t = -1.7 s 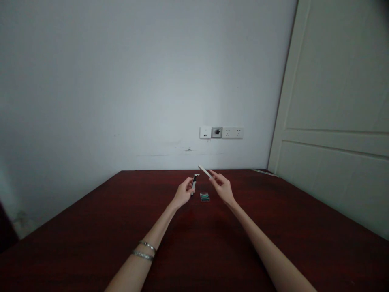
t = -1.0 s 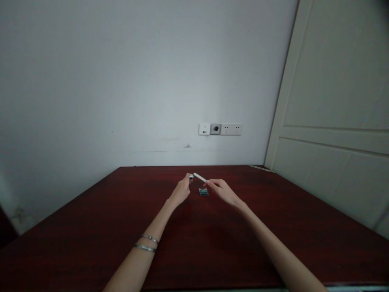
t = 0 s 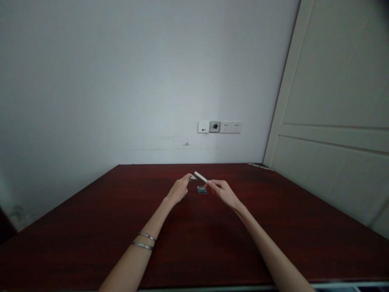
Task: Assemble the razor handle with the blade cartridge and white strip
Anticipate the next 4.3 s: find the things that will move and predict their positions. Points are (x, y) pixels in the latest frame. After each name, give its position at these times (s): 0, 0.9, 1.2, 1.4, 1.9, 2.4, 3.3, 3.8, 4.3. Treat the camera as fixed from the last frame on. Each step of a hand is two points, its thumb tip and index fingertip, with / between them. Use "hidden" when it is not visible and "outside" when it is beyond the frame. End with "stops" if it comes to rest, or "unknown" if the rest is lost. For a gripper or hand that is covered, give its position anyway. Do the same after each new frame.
gray and black razor handle: (192, 178) (192, 178) (192, 179) (191, 178) (192, 178) (193, 182) (194, 190) stops
white toothbrush-like strip: (207, 182) (207, 186) (208, 189) (207, 187) (206, 188) (210, 171) (206, 177) stops
left hand: (184, 187)/(194, 178) (185, 186)/(195, 178) (185, 186)/(195, 178) (184, 186)/(195, 179) (185, 186)/(195, 180) (195, 184)/(196, 181) (197, 192)/(197, 190) stops
right hand: (207, 184)/(204, 192) (207, 184)/(206, 194) (208, 184)/(206, 195) (207, 185)/(206, 195) (207, 187)/(206, 196) (209, 172)/(204, 166) (205, 177)/(200, 174) stops

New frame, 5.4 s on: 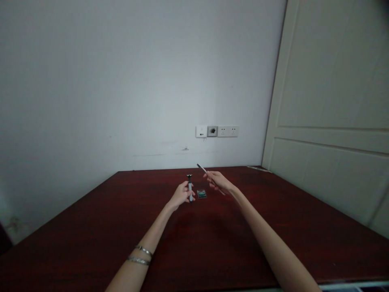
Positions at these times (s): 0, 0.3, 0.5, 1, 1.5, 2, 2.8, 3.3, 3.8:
white toothbrush-like strip: (210, 178) (206, 186) (206, 196) (206, 194) (201, 200) (204, 195) (199, 196) (197, 203) (195, 197)
left hand: (195, 193)/(193, 187) (192, 188)/(193, 183) (191, 186)/(193, 181) (194, 190)/(197, 184) (193, 191)/(196, 185) (193, 191)/(197, 185) (192, 190)/(195, 183) (191, 187)/(195, 181) (185, 183)/(189, 178)
right hand: (206, 172)/(204, 178) (201, 182)/(201, 188) (202, 186)/(202, 192) (202, 189)/(202, 195) (200, 189)/(200, 195) (202, 188)/(201, 195) (197, 189)/(196, 195) (196, 192)/(192, 195) (197, 197)/(189, 187)

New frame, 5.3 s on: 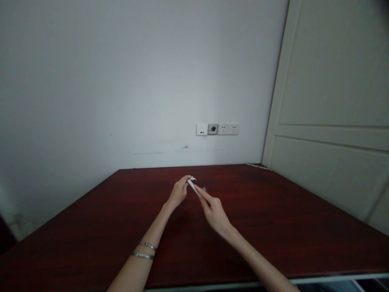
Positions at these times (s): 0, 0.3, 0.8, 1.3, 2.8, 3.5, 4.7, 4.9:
gray and black razor handle: (190, 180) (190, 183) (192, 189) (192, 189) (193, 187) (193, 187) (190, 181) (192, 180)
white toothbrush-like strip: (199, 195) (203, 182) (201, 176) (202, 179) (202, 178) (201, 181) (206, 177) (203, 187)
left hand: (188, 183)/(193, 178) (192, 186)/(193, 180) (195, 190)/(195, 187) (195, 191)/(196, 188) (195, 187)/(198, 183) (195, 187)/(197, 183) (191, 184)/(193, 179) (191, 184)/(194, 179)
right hand: (200, 197)/(194, 186) (204, 186)/(199, 174) (201, 178)/(196, 171) (203, 179)/(199, 173) (201, 177)/(198, 171) (200, 179)/(196, 173) (206, 178)/(200, 171) (204, 186)/(197, 179)

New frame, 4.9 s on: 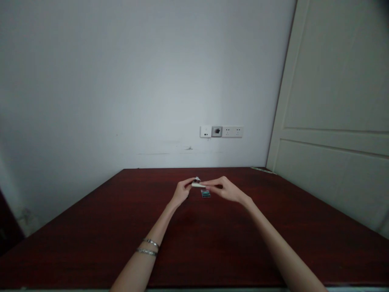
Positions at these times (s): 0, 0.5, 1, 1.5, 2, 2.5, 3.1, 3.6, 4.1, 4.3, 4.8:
white toothbrush-like strip: (207, 187) (209, 180) (211, 179) (210, 180) (207, 176) (212, 177) (209, 197) (208, 195) (211, 194) (215, 191) (213, 189)
left hand: (194, 184)/(197, 179) (194, 184)/(197, 179) (195, 185)/(198, 180) (195, 186)/(196, 179) (200, 189)/(200, 186) (201, 190)/(201, 186) (199, 188)/(200, 184) (203, 191)/(203, 187) (201, 188)/(200, 184) (198, 187)/(198, 182) (193, 182)/(192, 177)
right hand: (208, 186)/(201, 180) (208, 183)/(201, 177) (211, 182)/(204, 176) (212, 181)/(205, 175) (207, 177)/(203, 171) (211, 177)/(208, 171) (204, 186)/(205, 190) (203, 184)/(204, 189) (206, 185)/(206, 189) (211, 182)/(210, 183) (213, 191)/(211, 188)

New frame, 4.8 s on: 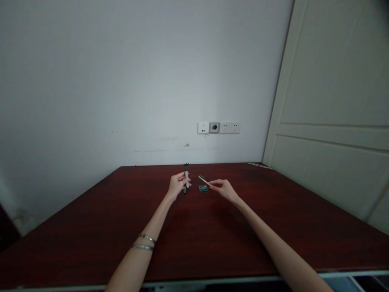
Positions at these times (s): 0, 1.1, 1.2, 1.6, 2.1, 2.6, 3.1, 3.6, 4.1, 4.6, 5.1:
gray and black razor handle: (187, 178) (191, 181) (192, 182) (193, 184) (193, 185) (192, 184) (192, 184) (191, 181) (192, 181) (190, 179) (189, 179)
white toothbrush-like strip: (210, 185) (208, 200) stops
green razor blade cartridge: (204, 191) (204, 191) (204, 191) (202, 189) (202, 189) (202, 189) (202, 188) (201, 181) (196, 183) stops
left hand: (190, 179)/(189, 174) (194, 183)/(194, 178) (195, 184)/(195, 179) (195, 187)/(196, 181) (195, 187)/(196, 182) (194, 186)/(196, 181) (194, 185)/(195, 181) (194, 183)/(194, 177) (195, 183)/(195, 178) (192, 181)/(193, 177) (192, 181)/(193, 178)
right hand: (210, 187)/(208, 184) (207, 189)/(203, 188) (207, 186)/(204, 186) (203, 189)/(202, 188) (203, 188)/(202, 189) (204, 188)/(203, 189) (204, 188)/(203, 189) (203, 181)/(202, 182) (198, 183)/(196, 183) (200, 182)/(198, 181) (200, 185)/(195, 183)

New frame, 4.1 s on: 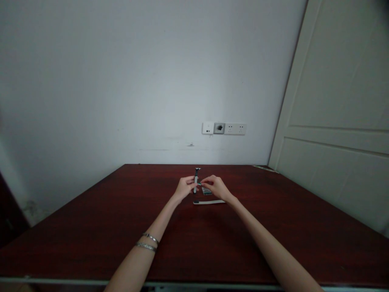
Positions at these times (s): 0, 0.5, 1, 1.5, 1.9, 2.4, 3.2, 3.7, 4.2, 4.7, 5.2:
green razor blade cartridge: (201, 184) (200, 183) (199, 182) (204, 169) (201, 166) (200, 168) (199, 168) (199, 168) (200, 170) (200, 170) (192, 168)
left hand: (199, 184)/(199, 178) (197, 181)/(197, 178) (196, 181)/(197, 178) (196, 180)/(195, 177) (197, 185)/(195, 181) (201, 187)/(198, 182) (202, 187)/(198, 183) (202, 186)/(198, 187) (202, 186)/(201, 188) (202, 186)/(200, 187) (194, 180)/(195, 181)
right hand: (203, 183)/(200, 184) (205, 183)/(202, 182) (204, 185)/(199, 184) (208, 169)/(207, 170) (206, 165)/(204, 166) (204, 167)/(202, 168) (204, 168)/(202, 169) stops

